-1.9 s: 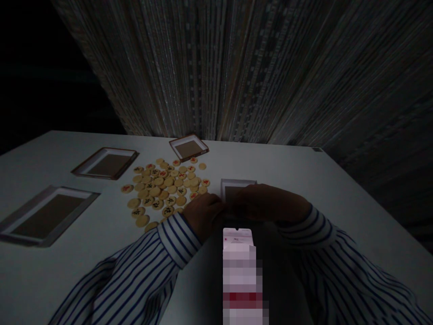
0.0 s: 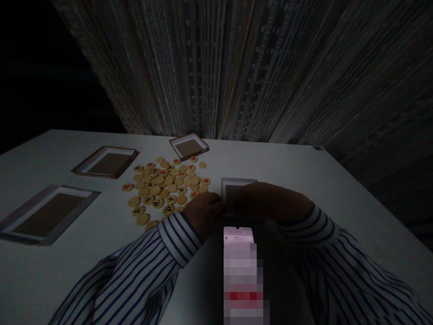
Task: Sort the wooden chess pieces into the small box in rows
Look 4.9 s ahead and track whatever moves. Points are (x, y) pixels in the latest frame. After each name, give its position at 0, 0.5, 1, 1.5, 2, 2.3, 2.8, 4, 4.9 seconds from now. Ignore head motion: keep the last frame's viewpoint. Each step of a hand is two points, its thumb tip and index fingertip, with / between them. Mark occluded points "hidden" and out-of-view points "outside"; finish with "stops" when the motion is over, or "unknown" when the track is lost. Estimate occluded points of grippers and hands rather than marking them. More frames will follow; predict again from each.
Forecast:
left hand: (225, 210)/(226, 208) (221, 201)/(224, 201) (211, 188)/(213, 195) (210, 185)/(211, 187) (196, 188)/(196, 190) (136, 180)/(147, 180) (98, 176)/(109, 174) (124, 188)/(128, 180) (119, 187)/(111, 177)
right hand: (240, 208)/(239, 212) (243, 199)/(243, 197) (235, 175)/(240, 179) (240, 171)/(236, 170) (230, 177)/(230, 178) (202, 181)/(204, 183) (168, 187)/(172, 190) (137, 184)/(144, 189) (127, 179)/(128, 183)

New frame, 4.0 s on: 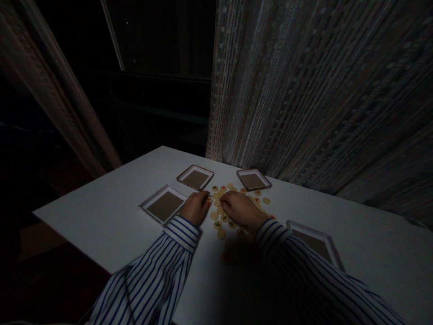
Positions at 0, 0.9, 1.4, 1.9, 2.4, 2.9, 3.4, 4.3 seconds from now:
round wooden chess piece with red character: hidden (221, 198) (234, 208) (258, 215) (284, 227) (299, 227) (299, 226) (295, 228)
left hand: (209, 201)/(211, 195) (221, 202)/(217, 194) (233, 214)/(232, 203) (255, 223)/(254, 207) (283, 224)/(279, 220) (304, 227)/(295, 221) (297, 224)/(293, 220) (299, 228)/(292, 225)
right hand: (223, 202)/(223, 207) (227, 199)/(222, 201) (236, 209)/(233, 206) (262, 216)/(257, 212) (289, 226)/(279, 221) (306, 227)/(294, 222) (308, 230)/(296, 221) (298, 234)/(288, 225)

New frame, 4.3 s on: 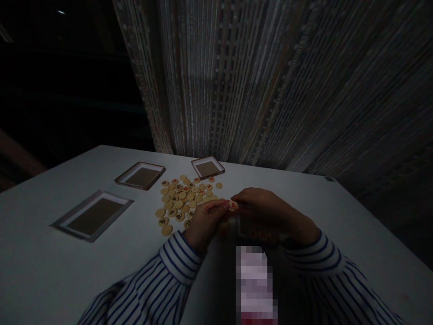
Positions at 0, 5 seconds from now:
left hand: (232, 205)/(231, 204) (237, 233)/(234, 231)
right hand: (235, 210)/(228, 205) (250, 228)/(248, 228)

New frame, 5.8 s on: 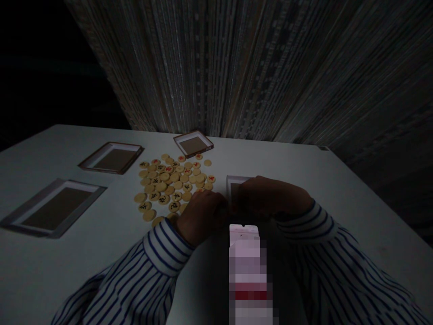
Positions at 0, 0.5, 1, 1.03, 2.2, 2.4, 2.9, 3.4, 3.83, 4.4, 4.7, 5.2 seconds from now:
round wooden chess piece with dark character: hidden hidden hidden hidden (157, 223) (157, 223) (157, 222) (158, 221) (158, 218) (159, 215) (156, 202) (154, 193)
left hand: (226, 210)/(225, 209) (221, 196)/(219, 201) (185, 170)/(192, 182) (184, 169)/(191, 181) (131, 153)/(133, 155) (141, 171)/(146, 173) (154, 222)/(160, 214) (156, 229)/(161, 223) (156, 225)/(162, 219) (157, 221)/(161, 217) (155, 209)/(162, 200) (150, 197)/(163, 188)
right hand: (240, 206)/(238, 203) (244, 189)/(251, 192) (242, 180)/(251, 189) (242, 180)/(250, 188) (230, 167)/(228, 169) (213, 176)/(211, 177) (188, 199)/(189, 203) (183, 210)/(183, 210) stops

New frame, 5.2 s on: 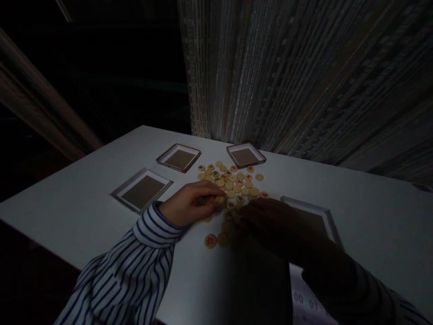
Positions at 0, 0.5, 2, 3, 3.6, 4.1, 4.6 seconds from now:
round wooden chess piece with dark character: (220, 200) (218, 196) (222, 209) hidden hidden hidden hidden
round wooden chess piece with black character: (207, 218) (207, 218) (207, 218) hidden (204, 217) (205, 215) (202, 199)
left hand: (219, 203)/(228, 196) (218, 202)/(220, 192) (224, 212)/(223, 203) (201, 201)/(205, 201) (204, 223)/(210, 212) (204, 224)/(210, 215) (204, 206)/(211, 197)
right hand: (244, 221)/(243, 224) (244, 223)/(241, 224) (232, 226)/(225, 213) (218, 219)/(223, 221) (215, 224)/(223, 221) (217, 218)/(225, 221) (217, 217)/(225, 220)

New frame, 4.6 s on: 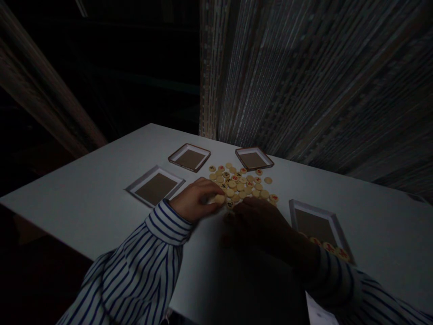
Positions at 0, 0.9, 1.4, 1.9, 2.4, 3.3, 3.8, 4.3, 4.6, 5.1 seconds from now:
round wooden chess piece with black character: (220, 199) (221, 193) (219, 193) (217, 199) (216, 223) (214, 224) (216, 223) hidden hidden hidden
round wooden chess piece: hidden hidden hidden hidden hidden hidden (242, 225) (244, 218) (241, 218) (243, 211)
left hand: (221, 205)/(227, 197) (219, 192)/(225, 188) (219, 202)/(223, 191) (217, 207)/(220, 196) (213, 232)/(221, 221) (211, 231)/(219, 220) (218, 227)/(223, 215) (223, 221)/(224, 210) (223, 218)/(224, 208) (237, 215)/(237, 213)
right hand: (232, 216)/(238, 219) (233, 219)/(239, 221) (236, 217)/(241, 221) (241, 218)/(243, 222) (239, 239)/(242, 240) (238, 240)/(239, 241) (245, 227)/(238, 229) (251, 217)/(239, 209) (251, 212)/(242, 212) (254, 230)/(253, 216)

